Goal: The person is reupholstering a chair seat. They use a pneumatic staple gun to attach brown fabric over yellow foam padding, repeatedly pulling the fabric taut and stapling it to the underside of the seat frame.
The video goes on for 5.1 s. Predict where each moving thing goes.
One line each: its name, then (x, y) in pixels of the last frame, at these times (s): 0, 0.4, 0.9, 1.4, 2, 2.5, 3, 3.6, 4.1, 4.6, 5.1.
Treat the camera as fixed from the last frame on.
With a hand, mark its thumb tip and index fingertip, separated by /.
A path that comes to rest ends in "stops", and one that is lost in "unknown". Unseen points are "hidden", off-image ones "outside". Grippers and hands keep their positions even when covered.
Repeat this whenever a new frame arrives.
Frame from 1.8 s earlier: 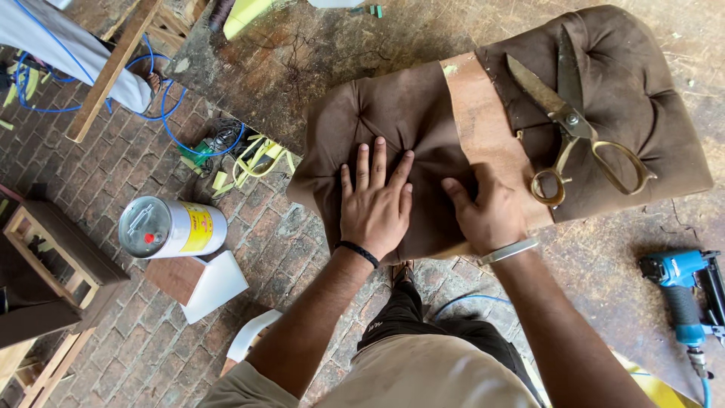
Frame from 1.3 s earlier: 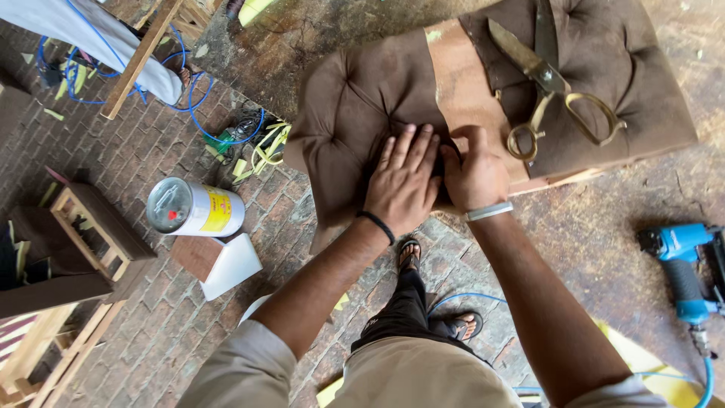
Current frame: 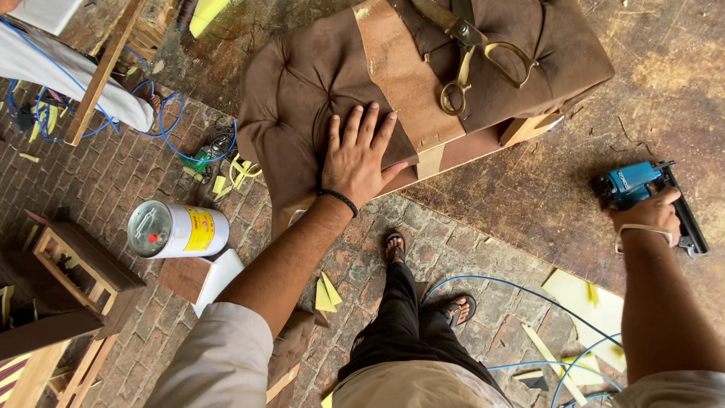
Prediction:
brown tufted seat on wooden frame: (408, 85) (408, 85) (408, 85) (408, 85) (408, 85) (408, 85) (408, 85) (400, 76) (370, 76) (378, 78) (378, 78)
blue pneumatic staple gun: (648, 198) (488, 230) (441, 215) (439, 217) (403, 224) (383, 235) (364, 234) (549, 39) outside outside outside
left hand: (404, 166)/(390, 114) (410, 163)/(394, 112) (425, 162)/(410, 109) (427, 164)/(412, 111) (383, 155)/(395, 115) (345, 192)/(356, 139) (344, 188)/(347, 133) (362, 147)/(330, 106) (291, 109)/(294, 96) (340, 100)/(339, 76) (337, 103)/(334, 75)
right hand: (589, 203)/(666, 188) (477, 240)/(483, 206) (440, 230)/(447, 193) (437, 234)/(445, 199) (433, 220)/(413, 213) (410, 227)/(398, 230) (387, 224)/(380, 236) (541, 96)/(548, 46) (494, 42)/outside (351, 107)/(371, 53) (351, 101)/(368, 55)

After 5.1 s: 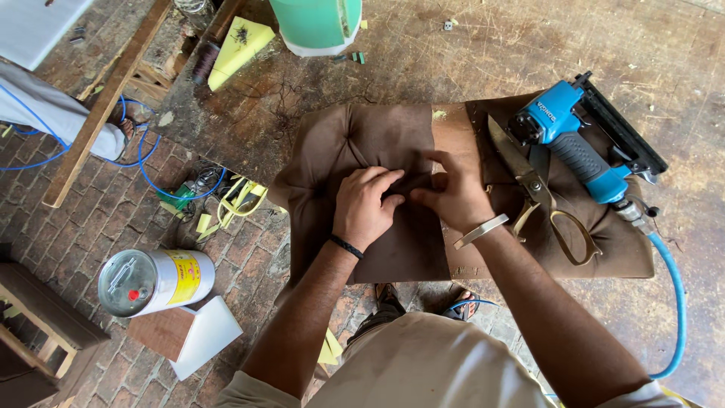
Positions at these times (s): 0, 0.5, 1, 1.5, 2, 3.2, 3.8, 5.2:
blue pneumatic staple gun: (583, 138) (583, 138) (583, 138) (567, 126) (540, 136) (458, 87) (466, 144) (612, 312)
left hand: (401, 198)/(401, 172) (411, 184)/(410, 185) (418, 229)/(410, 187) (421, 227)/(420, 184) (434, 224)/(431, 179) (423, 152)/(419, 119) (422, 151)/(423, 116) (392, 130)/(374, 101)
right hand: (415, 197)/(431, 152) (416, 197)/(422, 179) (423, 184)/(431, 183) (546, 163)/(580, 134) (568, 170)/(589, 163) (467, 105)/(494, 103) (489, 166)/(503, 159) (578, 320)/(596, 310)

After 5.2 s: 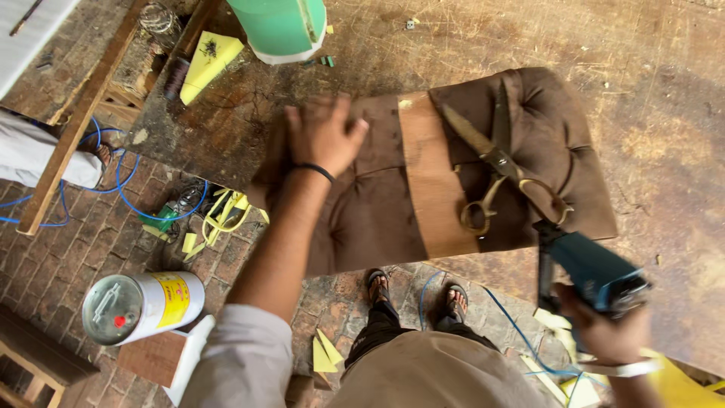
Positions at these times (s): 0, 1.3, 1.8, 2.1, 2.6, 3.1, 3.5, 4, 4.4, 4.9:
brown tufted seat on wooden frame: (436, 172) (451, 168) (487, 196) (487, 196) (487, 196) (487, 196) (485, 192) (500, 165) stops
blue pneumatic staple gun: (589, 278) (573, 242) (596, 268) stops
left hand: (363, 124)/(343, 98) (342, 221)/(330, 194) (435, 279)/(436, 256) (496, 268)/(499, 261) (487, 267)/(486, 258) (485, 243)/(485, 240) (400, 250)/(397, 210) (435, 264)/(416, 218) (466, 253)/(476, 239) (484, 280)/(495, 281)
right hand: (559, 290)/(575, 279) (544, 252)/(558, 229) (506, 287)/(518, 283) (502, 288)/(516, 285) (502, 271)/(509, 273) (500, 269)/(509, 272) (513, 289)/(526, 271) (500, 288)/(523, 262) (507, 316)/(495, 303) (494, 343)/(508, 332)

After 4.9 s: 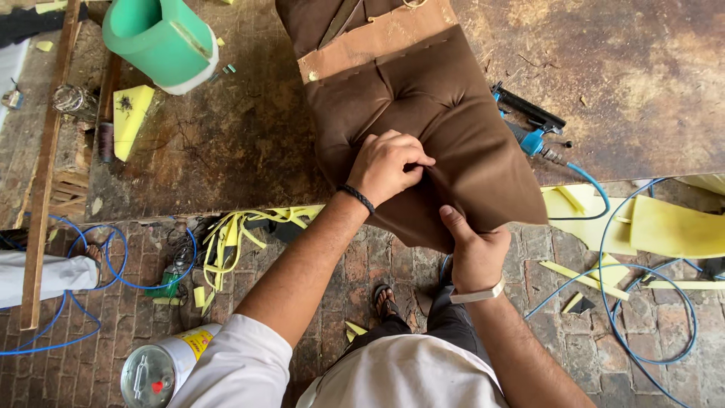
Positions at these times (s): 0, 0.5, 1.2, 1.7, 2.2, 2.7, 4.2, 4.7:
left hand: (419, 169)/(428, 164) (421, 166)/(425, 165) (418, 190)/(437, 176) (428, 202)/(433, 197) (420, 205)/(433, 196) (422, 199)/(431, 135) (404, 184)/(442, 174) (430, 206)/(437, 205)
right hand: (446, 214)/(455, 200) (449, 205)/(456, 190) (432, 233)/(433, 227) (441, 228)/(442, 216) (428, 210)/(436, 201) (417, 184)/(421, 181) (413, 213)/(424, 194) (445, 221)/(445, 210)

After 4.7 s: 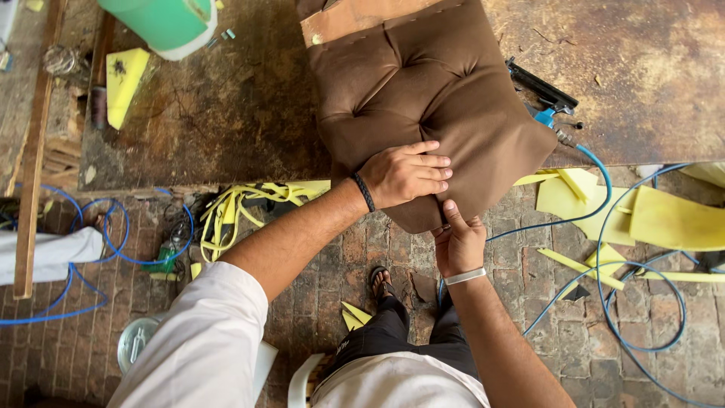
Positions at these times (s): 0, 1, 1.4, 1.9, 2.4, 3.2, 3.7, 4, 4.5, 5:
blue pneumatic staple gun: (544, 97) (544, 97) (544, 97) (537, 85) (521, 212) (469, 193) (473, 204) (524, 200) (576, 147) (580, 144)
left hand: (436, 185)/(442, 185) (423, 170)/(420, 110) (419, 159)/(416, 110) (412, 149)/(414, 101) (412, 147)/(416, 101) (420, 143)/(425, 95) (421, 154)/(422, 101) (458, 127)/(458, 75) (475, 139)/(491, 93) (483, 153)/(501, 118)
right hand: (450, 201)/(450, 190) (416, 149)/(423, 146) (412, 144)/(416, 154) (497, 105)/(510, 93) (517, 224)/(507, 190) (467, 197)/(449, 166) (464, 215)/(454, 181) (484, 218)/(501, 206) (500, 163)/(518, 148) (504, 156)/(532, 143)

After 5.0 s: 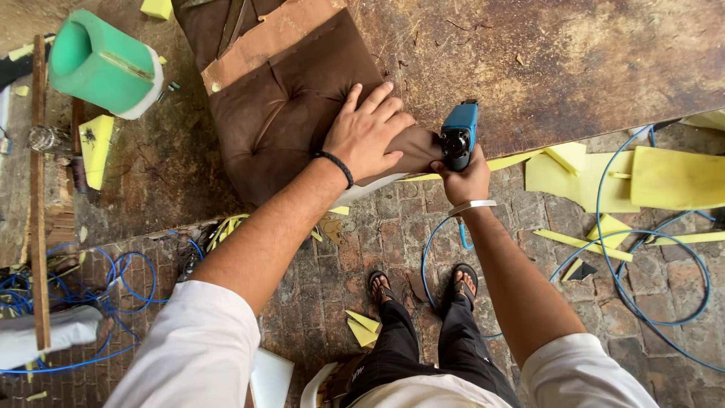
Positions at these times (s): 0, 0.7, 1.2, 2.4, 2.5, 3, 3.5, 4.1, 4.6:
blue pneumatic staple gun: (460, 138) (461, 126) (416, 86) (429, 101) (430, 108) (466, 69) (483, 84) (483, 84) (475, 78)
left hand: (402, 155)/(412, 116) (396, 117)/(384, 76) (373, 124)/(337, 91) (372, 159)/(319, 104) (372, 162)/(319, 104) (397, 160)/(331, 109) (364, 124)/(343, 88) (402, 141)/(389, 129) (379, 135)/(360, 100)
right hand: (424, 154)/(451, 135) (431, 124)/(431, 125) (385, 121)/(381, 121) (428, 135)/(406, 124) (430, 139)/(408, 128) (453, 104)/(440, 70) (399, 171)/(400, 164) (391, 127)/(383, 125) (467, 121)/(469, 78)

